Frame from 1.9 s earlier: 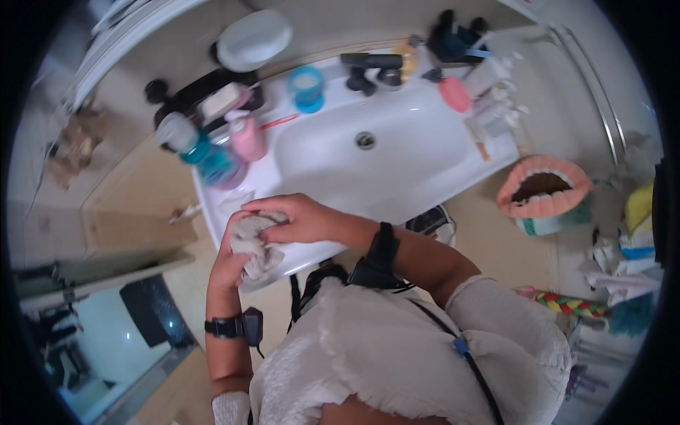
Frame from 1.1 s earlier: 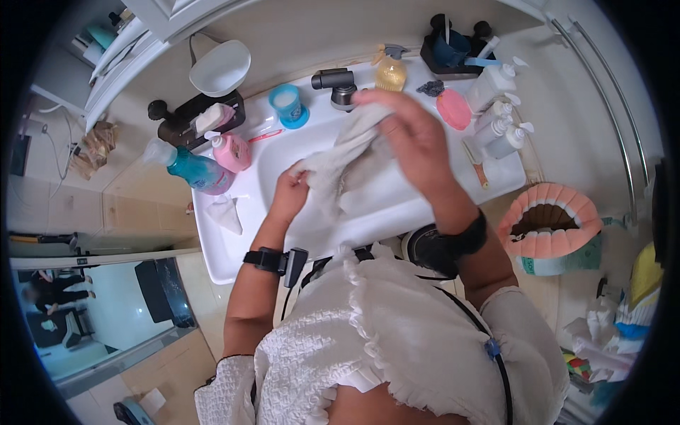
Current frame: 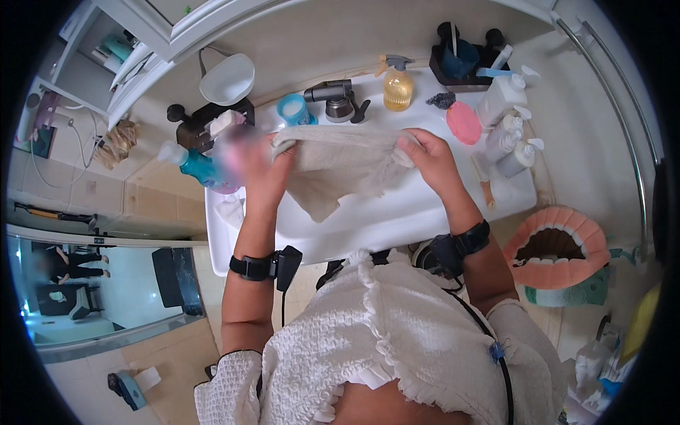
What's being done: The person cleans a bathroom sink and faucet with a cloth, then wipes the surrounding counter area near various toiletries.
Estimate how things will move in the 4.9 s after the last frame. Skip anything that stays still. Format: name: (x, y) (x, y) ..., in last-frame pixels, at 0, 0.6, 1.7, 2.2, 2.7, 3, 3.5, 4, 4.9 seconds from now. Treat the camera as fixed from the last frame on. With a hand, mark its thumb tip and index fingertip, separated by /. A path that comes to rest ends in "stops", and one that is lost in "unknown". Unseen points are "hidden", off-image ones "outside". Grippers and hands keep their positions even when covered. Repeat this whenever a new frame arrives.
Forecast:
off-white cleaning cloth: (338, 164) (320, 172) (382, 138) (388, 144) (385, 146) (386, 164) (319, 189) (397, 164) (425, 163)
left hand: (289, 144)/(286, 133) (287, 136)/(315, 132) (324, 190)/(323, 181) (313, 185)/(313, 177) (310, 198)/(311, 193) (307, 204)/(310, 198) (284, 219)/(286, 213) (279, 210)/(282, 206) (266, 214)/(268, 210)
right hand: (399, 140)/(396, 137) (352, 202)/(351, 148) (381, 122)/(370, 104) (388, 127)/(377, 108) (381, 124)/(371, 105) (393, 140)/(387, 138) (309, 209)/(287, 196) (389, 189)/(376, 174) (425, 197)/(425, 196)

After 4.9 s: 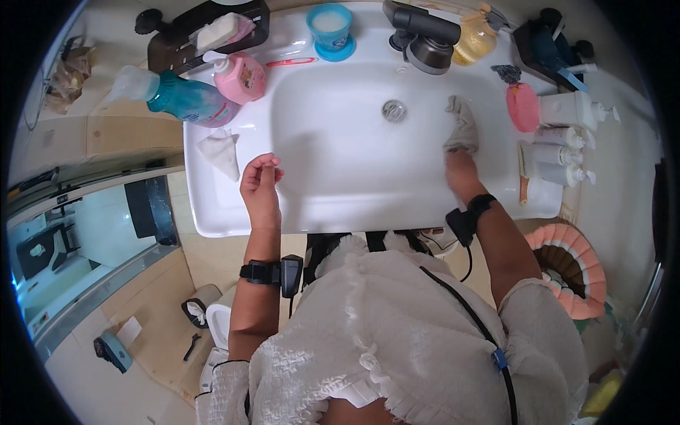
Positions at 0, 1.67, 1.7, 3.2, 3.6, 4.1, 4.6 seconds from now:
off-white cleaning cloth: (461, 125) (405, 117) (409, 116) (411, 129) (403, 119) (397, 137) (389, 125)
left hand: (269, 161)/(271, 155) (387, 86)/(402, 88) (394, 92)/(404, 92) (392, 121)/(401, 107) (344, 124)/(363, 100) (358, 124)/(354, 106) (336, 115)/(336, 105)
right hand: (452, 162)/(451, 160) (434, 91)/(396, 96) (433, 90)/(393, 95) (440, 140)/(434, 110) (447, 122)/(442, 102) (444, 138)/(435, 123) (437, 94)/(434, 85)

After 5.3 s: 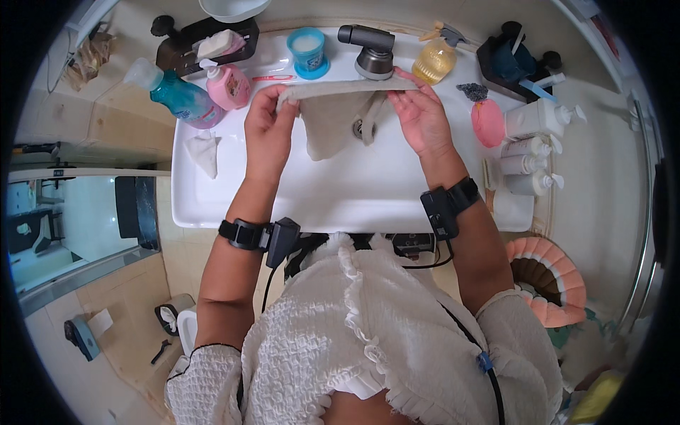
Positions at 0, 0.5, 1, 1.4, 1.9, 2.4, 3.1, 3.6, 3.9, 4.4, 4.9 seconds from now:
off-white cleaning cloth: (340, 112) (360, 134) (342, 127) (370, 144) (352, 129) (321, 140) (365, 136) (351, 118) (356, 118) (353, 109) (364, 111)
left hand: (295, 100)/(292, 90) (356, 135)/(356, 113) (299, 85)/(314, 79) (386, 171)/(373, 118) (349, 103)/(349, 112) (285, 108)/(306, 116) (363, 129)/(356, 112) (349, 118)/(344, 90) (355, 130)/(347, 83) (320, 88)/(323, 81) (359, 132)/(363, 101)
right hand: (408, 89)/(401, 71) (379, 139)/(368, 102) (376, 143)/(358, 133) (392, 118)/(353, 119) (355, 111)/(335, 115) (341, 134)/(351, 134) (377, 111)/(367, 112) (362, 135)/(362, 111) (364, 120)/(358, 114) (391, 89)/(387, 88) (373, 98)/(366, 92)

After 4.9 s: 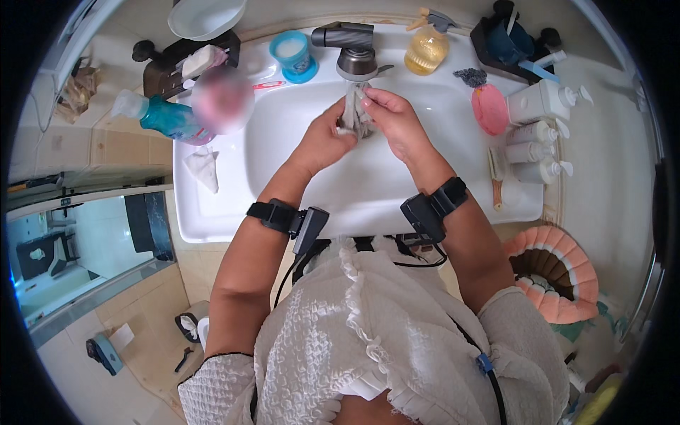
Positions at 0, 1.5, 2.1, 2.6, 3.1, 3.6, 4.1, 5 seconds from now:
off-white cleaning cloth: (356, 112) (359, 135) (289, 117) (317, 166) (293, 158) (305, 153) (358, 162) (357, 148)
left hand: (353, 134)/(355, 100) (376, 157)/(364, 117) (265, 106)/(284, 116) (313, 148)/(319, 144) (280, 145)/(291, 142) (297, 141)/(296, 133) (358, 172)/(343, 119) (356, 169)/(360, 133)
right hand: (363, 97)/(355, 91) (375, 113)/(347, 119) (299, 115)/(294, 127) (356, 141)/(354, 136) (394, 66)/(388, 71) (381, 60)/(382, 74) (354, 149)/(346, 138) (359, 170)/(364, 152)

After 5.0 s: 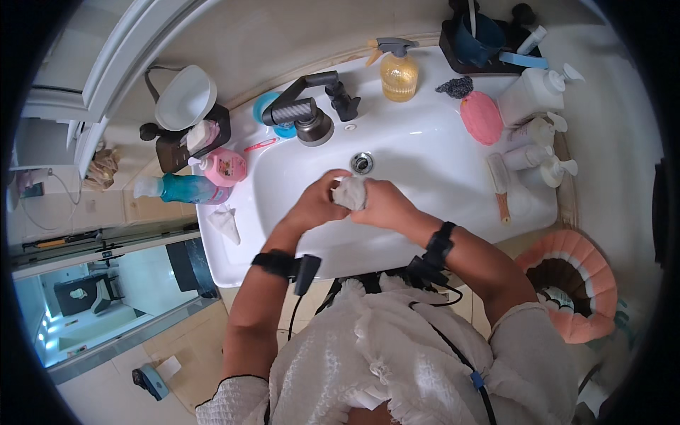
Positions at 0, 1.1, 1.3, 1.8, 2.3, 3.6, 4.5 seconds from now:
off-white cleaning cloth: (350, 192) (309, 191) (301, 201) (321, 197) (350, 143) (329, 96) (292, 110)
left hand: (350, 214)/(351, 178) (289, 167)/(300, 156) (280, 174)/(286, 164) (320, 200)/(319, 181) (330, 161)/(334, 151) (318, 129)/(317, 124) (284, 117)/(263, 111)
right hand: (355, 213)/(359, 194) (296, 214)/(312, 193) (297, 221)/(310, 196) (330, 197)/(334, 189) (361, 102)/(366, 91) (338, 86)/(332, 81) (362, 99)/(353, 96)

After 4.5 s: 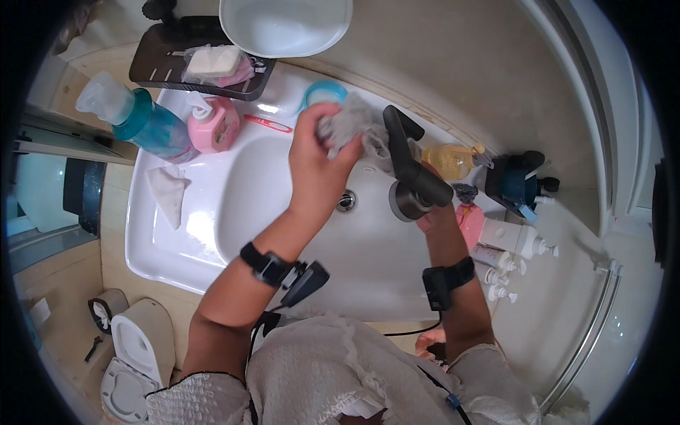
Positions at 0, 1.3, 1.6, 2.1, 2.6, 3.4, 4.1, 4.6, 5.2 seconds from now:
off-white cleaning cloth: (355, 127) (379, 243) (404, 183) (381, 164) (385, 166) (360, 218) (354, 184) (367, 178) (366, 175)
left hand: (354, 138)/(338, 110) (376, 237)/(383, 211) (355, 189)/(353, 175) (354, 174)/(349, 165) (351, 161)/(349, 152) (360, 194)/(360, 176) (353, 146)/(350, 128) (377, 147)/(372, 126) (376, 134)/(379, 129)
right hand: (421, 170)/(411, 157) (397, 227)/(380, 216) (411, 176)/(416, 163) (381, 167)/(377, 150) (389, 176)/(391, 151) (378, 214)/(369, 198) (366, 193)/(356, 179) (369, 199)/(358, 181) (370, 197)/(358, 181)

